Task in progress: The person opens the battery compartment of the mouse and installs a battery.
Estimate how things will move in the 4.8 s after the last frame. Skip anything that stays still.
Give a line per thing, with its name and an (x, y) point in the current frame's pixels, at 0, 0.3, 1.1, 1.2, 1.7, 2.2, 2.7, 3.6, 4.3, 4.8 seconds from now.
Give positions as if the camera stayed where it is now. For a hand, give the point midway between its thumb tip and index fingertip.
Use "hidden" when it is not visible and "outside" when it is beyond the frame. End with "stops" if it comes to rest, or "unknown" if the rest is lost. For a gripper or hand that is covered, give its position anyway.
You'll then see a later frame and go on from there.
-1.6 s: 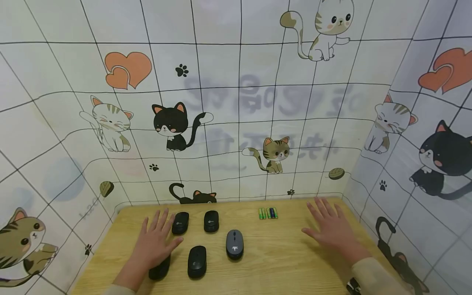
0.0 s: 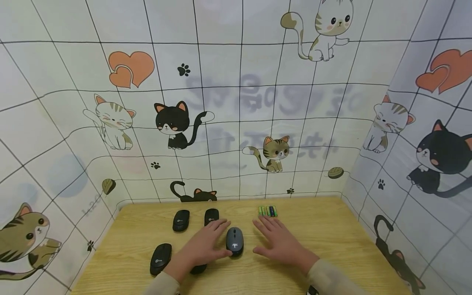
right hand: (257, 234) (250, 237) (236, 244) (236, 245) (237, 241) (239, 237) (241, 234) stops

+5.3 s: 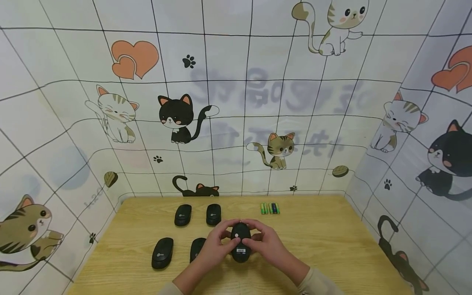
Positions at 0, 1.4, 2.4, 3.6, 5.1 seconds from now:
black battery cover: (241, 229) (248, 226) (261, 221) (285, 223) (283, 226)
left hand: (243, 229) (248, 238) (247, 237) stops
right hand: (244, 231) (251, 226) (262, 220) (286, 222) (286, 226)

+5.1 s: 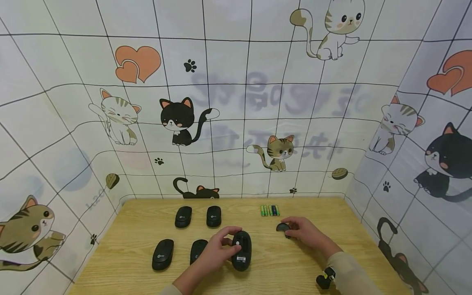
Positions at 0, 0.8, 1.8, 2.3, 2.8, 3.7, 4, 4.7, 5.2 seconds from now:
green battery: (278, 211) (278, 211) (278, 209) (279, 210) (281, 211) (261, 221) (254, 226) (248, 234) (246, 240)
right hand: (285, 228) (286, 220) (279, 209) (281, 211) (284, 210) (262, 220) (256, 224) (250, 231) (248, 236)

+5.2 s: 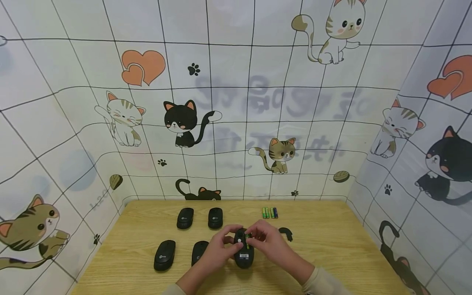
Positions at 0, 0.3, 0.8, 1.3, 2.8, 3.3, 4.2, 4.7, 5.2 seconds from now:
grey and black wireless mouse: (244, 248) (244, 248) (244, 247) (244, 247) (245, 246) (245, 246) (247, 242) (253, 242) (266, 236)
green battery: (247, 241) (247, 242) (247, 241) (247, 240) (249, 241) (249, 240) (251, 236) (257, 236) (269, 230)
left hand: (246, 236) (246, 236) (246, 235) (246, 235) (248, 235) (247, 233) (249, 238) (255, 241) (269, 236)
right hand: (249, 238) (248, 238) (250, 238) (250, 238) (249, 233) (249, 233) (250, 242) (256, 242) (269, 237)

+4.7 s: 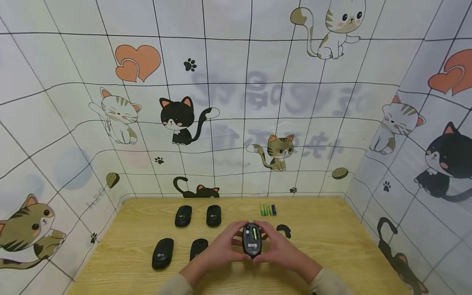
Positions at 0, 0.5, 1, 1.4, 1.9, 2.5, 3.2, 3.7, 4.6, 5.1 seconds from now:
grey and black wireless mouse: (251, 240) (265, 235) (269, 233) stops
green battery: (255, 234) (268, 228) (271, 225) stops
left hand: (254, 239) (268, 234) (272, 232) (272, 232) (272, 232) (271, 231) (248, 230) (227, 233) (206, 245) (204, 251)
right hand: (255, 240) (267, 235) (272, 232) (271, 233) (271, 233) (272, 231) (256, 234) (241, 241) (218, 246) (208, 249)

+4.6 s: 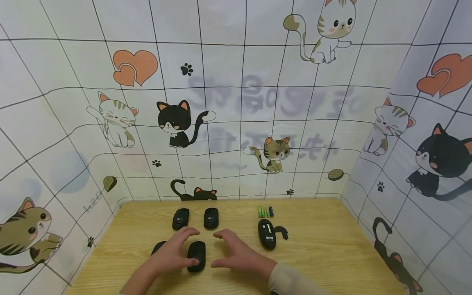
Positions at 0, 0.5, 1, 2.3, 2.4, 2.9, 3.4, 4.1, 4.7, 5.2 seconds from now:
black wireless mouse: (196, 256) (196, 256) (195, 257) (214, 245) (217, 244) (232, 243) (238, 239) (241, 235) (240, 234) (241, 240)
left hand: (203, 247) (201, 253) (199, 259) (219, 247) (222, 246) (235, 244) (241, 239) (244, 234) stops
right hand: (216, 248) (205, 251) (200, 258) (219, 246) (222, 245) (237, 244) (244, 240) (247, 233) stops

